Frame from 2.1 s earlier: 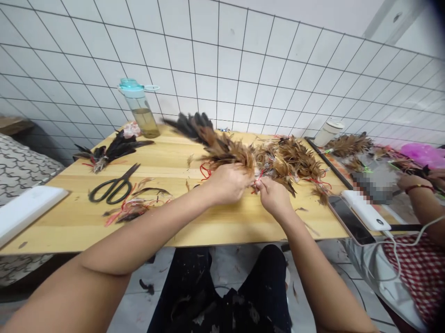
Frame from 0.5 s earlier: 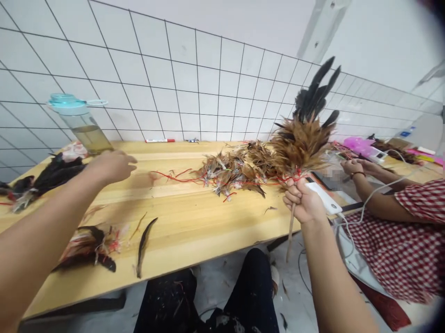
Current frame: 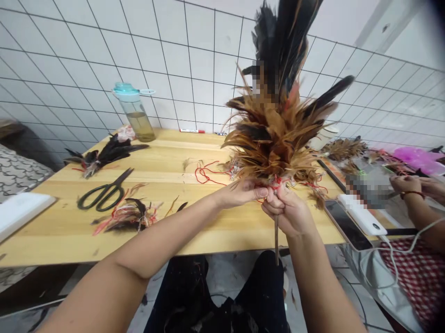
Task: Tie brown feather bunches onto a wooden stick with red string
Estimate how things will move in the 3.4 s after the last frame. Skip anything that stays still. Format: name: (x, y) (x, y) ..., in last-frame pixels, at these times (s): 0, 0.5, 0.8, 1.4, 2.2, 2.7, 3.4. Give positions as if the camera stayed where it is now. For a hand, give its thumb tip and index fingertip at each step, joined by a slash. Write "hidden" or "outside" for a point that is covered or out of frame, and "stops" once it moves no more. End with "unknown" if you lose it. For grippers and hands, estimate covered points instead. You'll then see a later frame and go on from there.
feather duster on wooden stick: (277, 134) (248, 149) (230, 150) (231, 151) (233, 149) (237, 154) (248, 153)
left hand: (275, 193)/(272, 205) (257, 185)/(254, 186) (245, 176)/(245, 177) (243, 177)/(241, 186) (242, 180)/(242, 180) (244, 186)/(245, 185) (245, 193)/(251, 187)
right hand: (279, 180)/(270, 200) (254, 178)/(247, 187) (241, 178)/(235, 188) (242, 183)/(233, 187) (249, 179)/(242, 191) (246, 185)/(244, 194) (253, 186)/(254, 193)

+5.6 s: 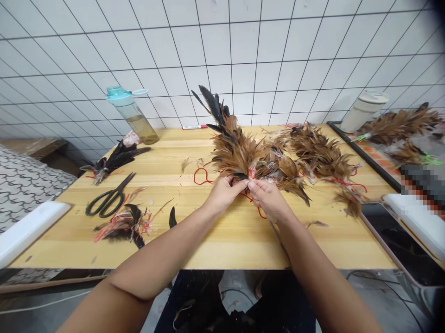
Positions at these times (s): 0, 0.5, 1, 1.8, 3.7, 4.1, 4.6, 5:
feather duster on wooden stick: (235, 150) (245, 146) (252, 143) (205, 182) outside (404, 119) (312, 129) (270, 141)
red string: hidden (203, 174) (201, 176) (247, 202) (208, 167) (277, 237) (254, 237) (244, 229)
right hand: (248, 182)/(246, 188) (255, 178)/(256, 186) (259, 177)/(260, 189) (262, 202)/(262, 200) (443, 221)/outside (378, 212)/(383, 235) (306, 208)/(319, 224) (280, 195)/(282, 207)

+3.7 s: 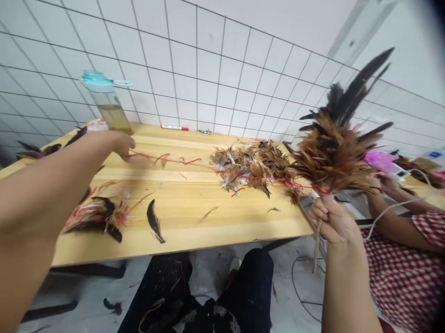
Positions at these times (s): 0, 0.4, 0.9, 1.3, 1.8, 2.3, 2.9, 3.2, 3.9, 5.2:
feather duster on wooden stick: (335, 153) (310, 142) (273, 141) (249, 146) (232, 142) (216, 146) (215, 148) (220, 150) (242, 158) (237, 160)
red string: (191, 164) (252, 203) (234, 212) (225, 208) (218, 207) (220, 207) (217, 206) (217, 205) (222, 211) (223, 210)
left hand: (158, 147)/(138, 141) (227, 162)/(237, 150) (257, 188)/(257, 193) (240, 187)/(240, 192) (229, 183)/(235, 181) (234, 185)/(237, 194) (234, 182)/(235, 182) (234, 185)/(235, 185) (241, 201)/(234, 209) (239, 198)/(236, 197)
right hand: (324, 192)/(330, 210) (300, 187)/(304, 202) (269, 185)/(275, 198) (253, 181)/(254, 191) (246, 179)/(248, 172) (238, 184)/(236, 175) (233, 188)/(235, 180) (228, 195)/(228, 187) (235, 202)/(234, 212) (231, 204)/(231, 210)

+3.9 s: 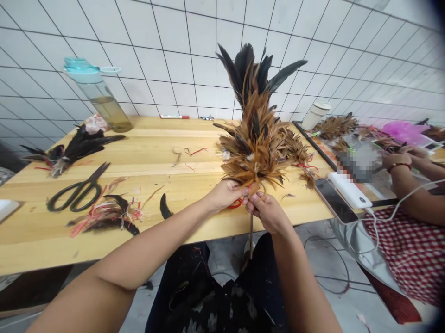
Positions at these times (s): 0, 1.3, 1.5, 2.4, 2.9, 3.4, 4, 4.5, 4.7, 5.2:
feather duster on wooden stick: (254, 143) (248, 146) (250, 149) (287, 133) (282, 140) (275, 144) (260, 143) (263, 143) (266, 143) (278, 145)
small brown feather bunch: hidden hidden hidden (226, 143) (231, 145) (235, 147) (243, 167) (247, 170) hidden hidden
left hand: (256, 191)/(248, 200) (253, 188)/(249, 187) (253, 188)/(247, 191) (272, 187)/(273, 184) (232, 156)/(231, 157) (244, 162)/(242, 165) (260, 182)/(251, 183) (261, 189)/(250, 187) (259, 186)/(251, 184) (230, 154)/(226, 154)
right hand: (249, 193)/(249, 203) (244, 194)/(244, 201) (244, 195)/(244, 204) (277, 181)/(281, 193) (273, 179)/(269, 183) (269, 176)/(265, 182) (256, 181)/(255, 190) (251, 190)/(252, 198) (253, 186)/(254, 194) (260, 183)/(260, 190)

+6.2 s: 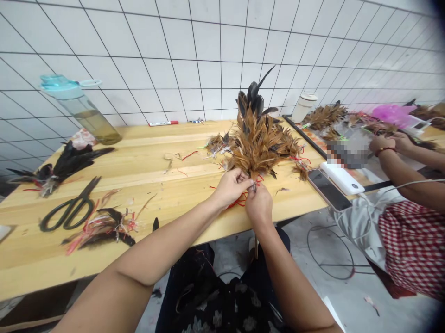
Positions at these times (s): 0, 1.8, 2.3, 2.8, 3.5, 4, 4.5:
feather duster on wooden stick: (255, 143) (230, 139) (243, 139) (256, 139) (197, 186) (230, 182) (358, 112)
red string: (240, 199) (236, 201) (233, 198) (241, 196) (211, 220) (199, 188) (189, 162)
left hand: (255, 180)/(246, 182) (248, 190)/(243, 191) (235, 187)/(239, 175) (242, 189)/(242, 196) (246, 178)/(241, 182) unknown
right hand: (252, 186)/(249, 185) (243, 194)/(239, 195) unknown

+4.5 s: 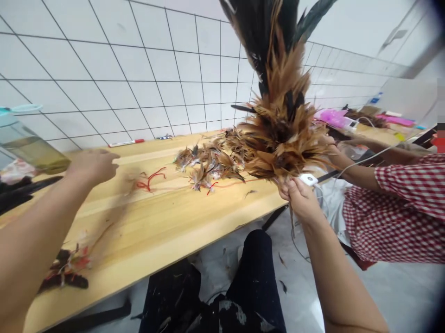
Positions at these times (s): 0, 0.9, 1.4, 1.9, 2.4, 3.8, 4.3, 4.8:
feather duster on wooden stick: (284, 120) (205, 145) (184, 213) (247, 119) (289, 137) (186, 148) (158, 153) (162, 149)
red string: (152, 179) (162, 189) (230, 197) (249, 147) (211, 197) (168, 214) (182, 207) (177, 208)
left hand: (137, 156)/(141, 162) (231, 204)/(227, 213) (227, 185)/(224, 189) (193, 181)/(189, 188) (181, 214)/(181, 223) (214, 177)/(215, 179) (187, 171)/(191, 172) (185, 177)/(186, 189)
right hand: (287, 179)/(289, 191) (246, 184)/(246, 187) (243, 204)/(243, 212) (281, 181)/(282, 193) (277, 161)/(275, 170) (214, 177)/(215, 180) (193, 183)/(193, 184) (183, 179)/(182, 189)

